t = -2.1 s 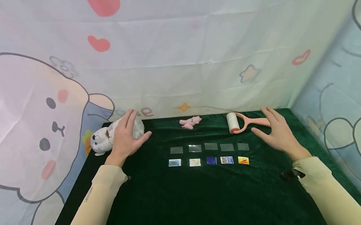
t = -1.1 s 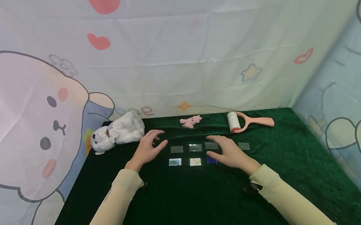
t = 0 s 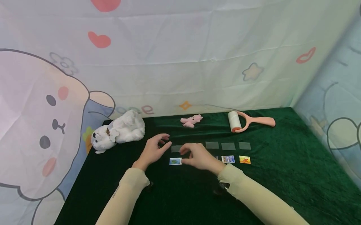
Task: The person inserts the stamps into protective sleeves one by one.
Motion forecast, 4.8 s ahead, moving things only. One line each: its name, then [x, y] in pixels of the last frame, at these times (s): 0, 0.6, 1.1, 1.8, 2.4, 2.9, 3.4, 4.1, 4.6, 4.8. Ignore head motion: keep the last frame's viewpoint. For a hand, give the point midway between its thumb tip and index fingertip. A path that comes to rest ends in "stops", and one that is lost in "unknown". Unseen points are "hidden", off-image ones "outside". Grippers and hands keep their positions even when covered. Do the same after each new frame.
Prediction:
blue and green stamp: [175, 161] [175, 161] [176, 161] [184, 157] [195, 151] [197, 151] [199, 151] [200, 149] [199, 148] [196, 148]
left hand: [170, 137] [171, 137] [171, 138] [174, 142] [177, 144] [176, 145] [176, 144] [176, 145] [177, 146] [179, 147]
right hand: [179, 153] [177, 156] [177, 155] [185, 152] [195, 147] [197, 147] [199, 147] [200, 145] [199, 143] [197, 143]

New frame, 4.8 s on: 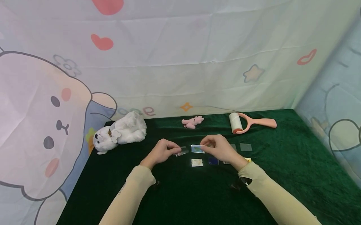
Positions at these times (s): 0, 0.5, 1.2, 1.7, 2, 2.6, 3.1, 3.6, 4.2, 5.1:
blue and green stamp: [197, 149] [196, 148] [195, 150] [195, 150] [195, 150] [194, 150] [194, 149] [192, 150] stops
clear plastic sleeve: [181, 151] [182, 152] [183, 152] [183, 152] [183, 152] [185, 152] [186, 150] stops
left hand: [180, 148] [181, 149] [182, 149] [183, 148] [183, 149] [186, 147] [190, 146] [190, 149] stops

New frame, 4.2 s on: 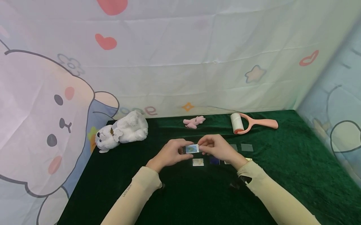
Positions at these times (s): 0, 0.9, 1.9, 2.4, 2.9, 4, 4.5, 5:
blue and green stamp: [192, 149] [191, 149] [192, 150] [185, 149] [182, 151] [179, 152] stops
clear plastic sleeve: [190, 149] [190, 149] [192, 150] [185, 149] [182, 151] [179, 152] stops
left hand: [192, 148] [194, 148] [189, 147] [183, 145] [179, 147] [176, 148] [177, 143] [183, 139]

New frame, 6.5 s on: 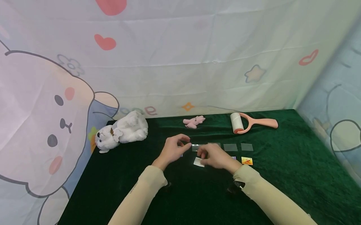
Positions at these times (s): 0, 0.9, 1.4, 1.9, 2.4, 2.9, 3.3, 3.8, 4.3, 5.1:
cream stamp: [199, 162] [209, 154] [214, 153] [214, 151] [212, 150] [207, 145] stops
left hand: [188, 140] [196, 143] [197, 145] [196, 143] [194, 143] [191, 144] stops
right hand: [197, 156] [207, 149] [212, 149] [211, 147] [210, 145] [207, 142] stops

